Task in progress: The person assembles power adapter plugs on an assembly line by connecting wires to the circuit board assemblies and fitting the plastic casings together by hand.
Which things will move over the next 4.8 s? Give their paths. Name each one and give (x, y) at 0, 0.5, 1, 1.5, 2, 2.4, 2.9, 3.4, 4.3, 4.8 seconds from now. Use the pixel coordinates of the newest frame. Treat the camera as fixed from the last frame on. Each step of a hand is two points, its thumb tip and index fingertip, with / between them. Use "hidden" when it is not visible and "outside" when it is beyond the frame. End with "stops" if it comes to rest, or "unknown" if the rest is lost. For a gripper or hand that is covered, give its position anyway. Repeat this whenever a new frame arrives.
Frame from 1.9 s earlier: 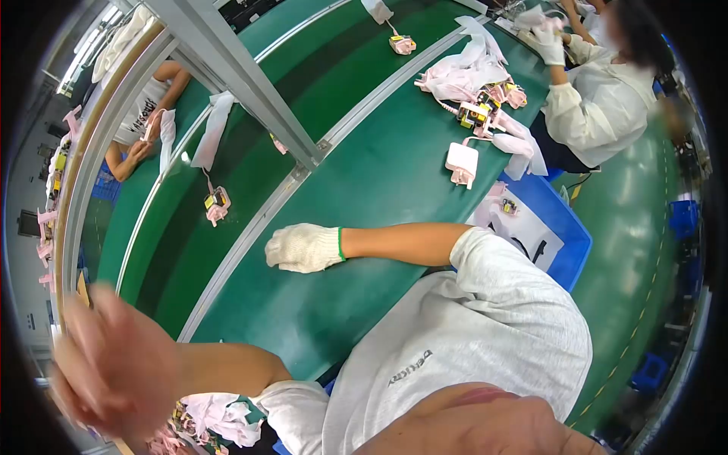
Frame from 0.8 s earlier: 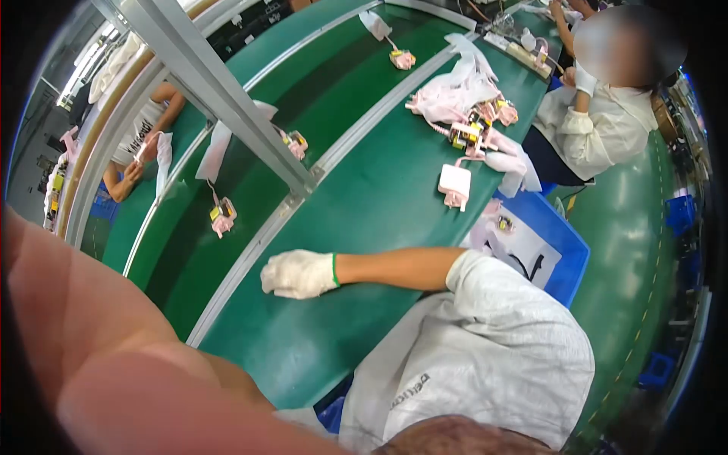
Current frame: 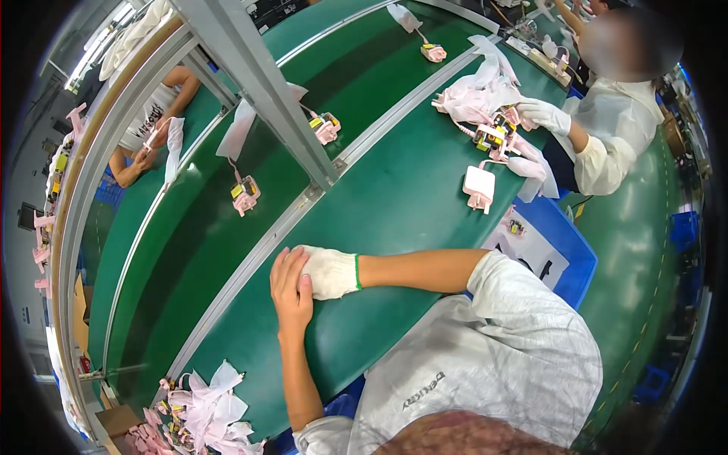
left hand: (307, 271)/(307, 255) (304, 273)/(304, 256) (286, 273)/(283, 257) (288, 277)/(287, 264) stops
right hand: (302, 288)/(296, 286) (301, 288)/(297, 286) (299, 270)/(292, 272) (302, 276)/(301, 280) stops

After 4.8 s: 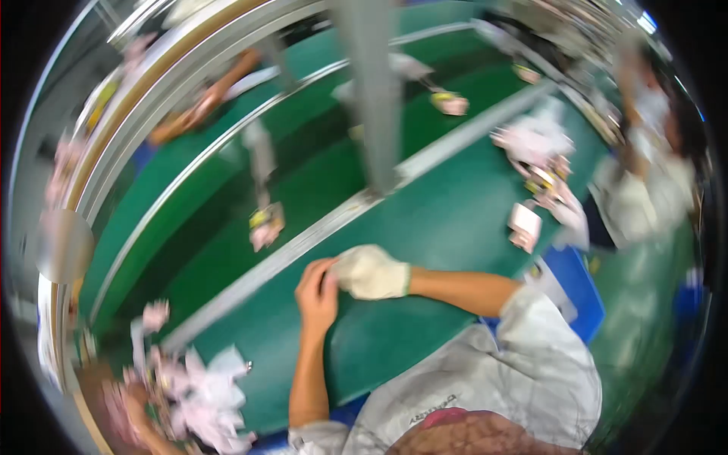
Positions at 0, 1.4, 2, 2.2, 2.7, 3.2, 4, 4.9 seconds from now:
pink power adapter with sleeved cable: (155, 315) (155, 315) (155, 315) (164, 300) (168, 289) (131, 355) (293, 299) (317, 270)
left hand: (328, 274)/(331, 262) (323, 274)/(319, 264) (189, 276)/(186, 268) (167, 290)/(158, 279) (175, 289)/(167, 276) (155, 309)/(124, 298) (310, 264)/(296, 254) (322, 267)/(302, 256)
right hand: (341, 282)/(337, 282) (323, 279)/(324, 274) (332, 272)/(357, 285) (328, 269)/(354, 284) (322, 269)/(349, 285) (314, 294)/(301, 273) (383, 249)/(360, 227) (352, 279)/(355, 265)

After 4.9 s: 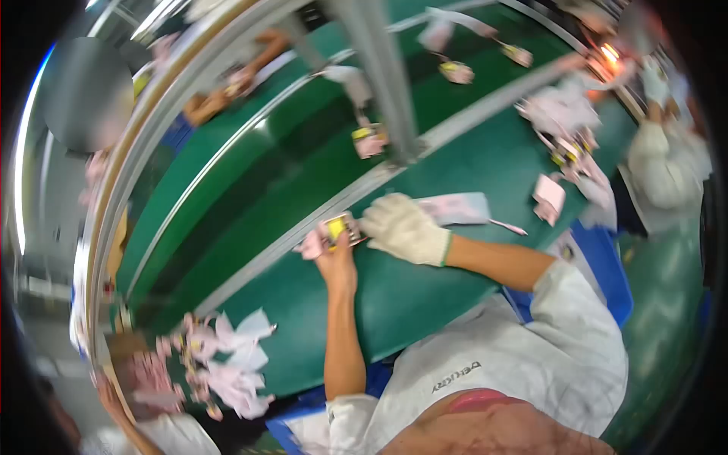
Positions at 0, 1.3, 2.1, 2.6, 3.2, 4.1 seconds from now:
pink power adapter with sleeved cable: (337, 231) (348, 230) (343, 233) (339, 233) (305, 252) (308, 246)
left hand: (345, 231)/(328, 221) (359, 244)/(334, 225) (357, 244)/(327, 228) (363, 244)/(342, 229) (348, 241)/(328, 230) (349, 240)/(328, 228)
right hand: (373, 243)/(376, 229) (373, 241)/(378, 232) (379, 248)/(376, 238) (371, 244)/(371, 240) (360, 242)/(355, 234) (358, 235)/(354, 228)

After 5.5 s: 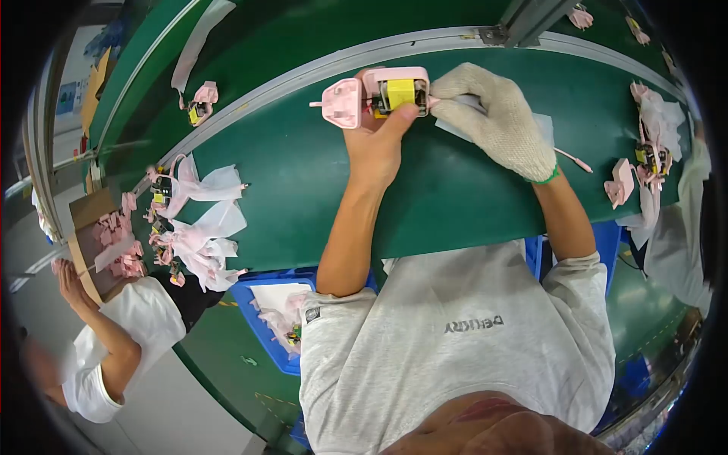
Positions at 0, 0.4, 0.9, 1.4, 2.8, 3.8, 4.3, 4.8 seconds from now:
pink power adapter with sleeved cable: (395, 93) (398, 102) (393, 99) (406, 95) (427, 98) (410, 103) (417, 104) (414, 111)
left hand: (415, 105)/(380, 69) (411, 115)/(375, 73) (378, 114)/(373, 51) (392, 105)/(400, 54) (439, 115)/(431, 77) (416, 102)/(412, 81) (435, 112)/(429, 84) (428, 119)/(431, 94)
right hand: (438, 105)/(441, 94) (434, 124)/(440, 110) (434, 116)/(446, 104) (438, 165)/(441, 145) (453, 109)/(441, 55) (460, 104)/(441, 60) (445, 129)/(440, 89) (439, 130)/(440, 110)

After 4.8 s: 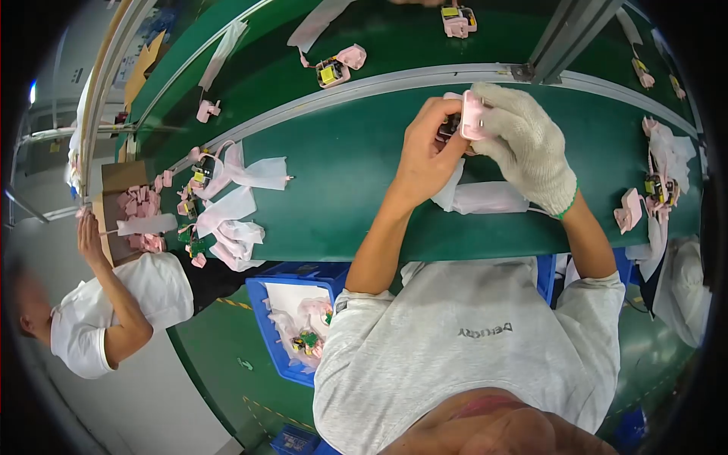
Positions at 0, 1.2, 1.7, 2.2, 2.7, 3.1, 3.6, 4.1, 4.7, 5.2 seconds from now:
pink power adapter with sleeved cable: (457, 123) (463, 119) (462, 121) (458, 122) (363, 177) (332, 200) (245, 200) (367, 25) (402, 22) (402, 22)
pink power adapter with sleeved cable: (207, 110) (207, 110) (207, 110) (207, 110) (207, 110) (207, 110) (207, 110) (207, 110) (207, 110) (252, 78)
left hand: (467, 132)/(471, 112) (472, 124)/(439, 86) (469, 124)/(438, 87) (467, 125)/(440, 88) (447, 130)/(423, 85) (363, 192)/(348, 156) (345, 163)/(322, 135) (397, 18)/(376, 22) (374, 26)/(354, 20) (265, 77)/(263, 62)
right hand: (475, 139)/(479, 121) (491, 107)/(485, 88) (488, 108)/(481, 90) (482, 110)/(476, 96) (461, 128)/(449, 101) (468, 191)/(454, 163) (434, 47)/(404, 35) (472, 125)/(457, 97) (474, 127)/(465, 107) (483, 119)/(477, 100)

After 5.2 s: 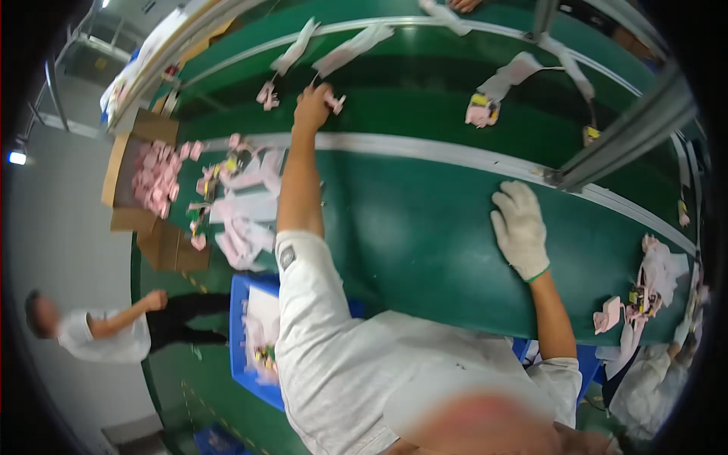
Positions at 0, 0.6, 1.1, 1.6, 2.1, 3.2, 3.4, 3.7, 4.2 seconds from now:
pink power adapter with sleeved cable: (323, 100) (375, 124) (449, 215) (447, 176) (478, 186) (486, 186) (488, 189) (495, 191) (494, 192)
left hand: (326, 100)/(330, 85) (410, 90)/(407, 71) (478, 160)/(482, 135) (463, 167)/(462, 155) (487, 193)/(481, 166) (481, 199)/(465, 155) stops
right hand: (506, 210)/(507, 193) (504, 220)/(508, 196) (537, 212)/(545, 187) (486, 197)/(483, 194) (494, 199)/(501, 193) (499, 202)/(500, 192) (495, 205)/(500, 197) (497, 207)/(498, 202) (497, 205)/(502, 197)

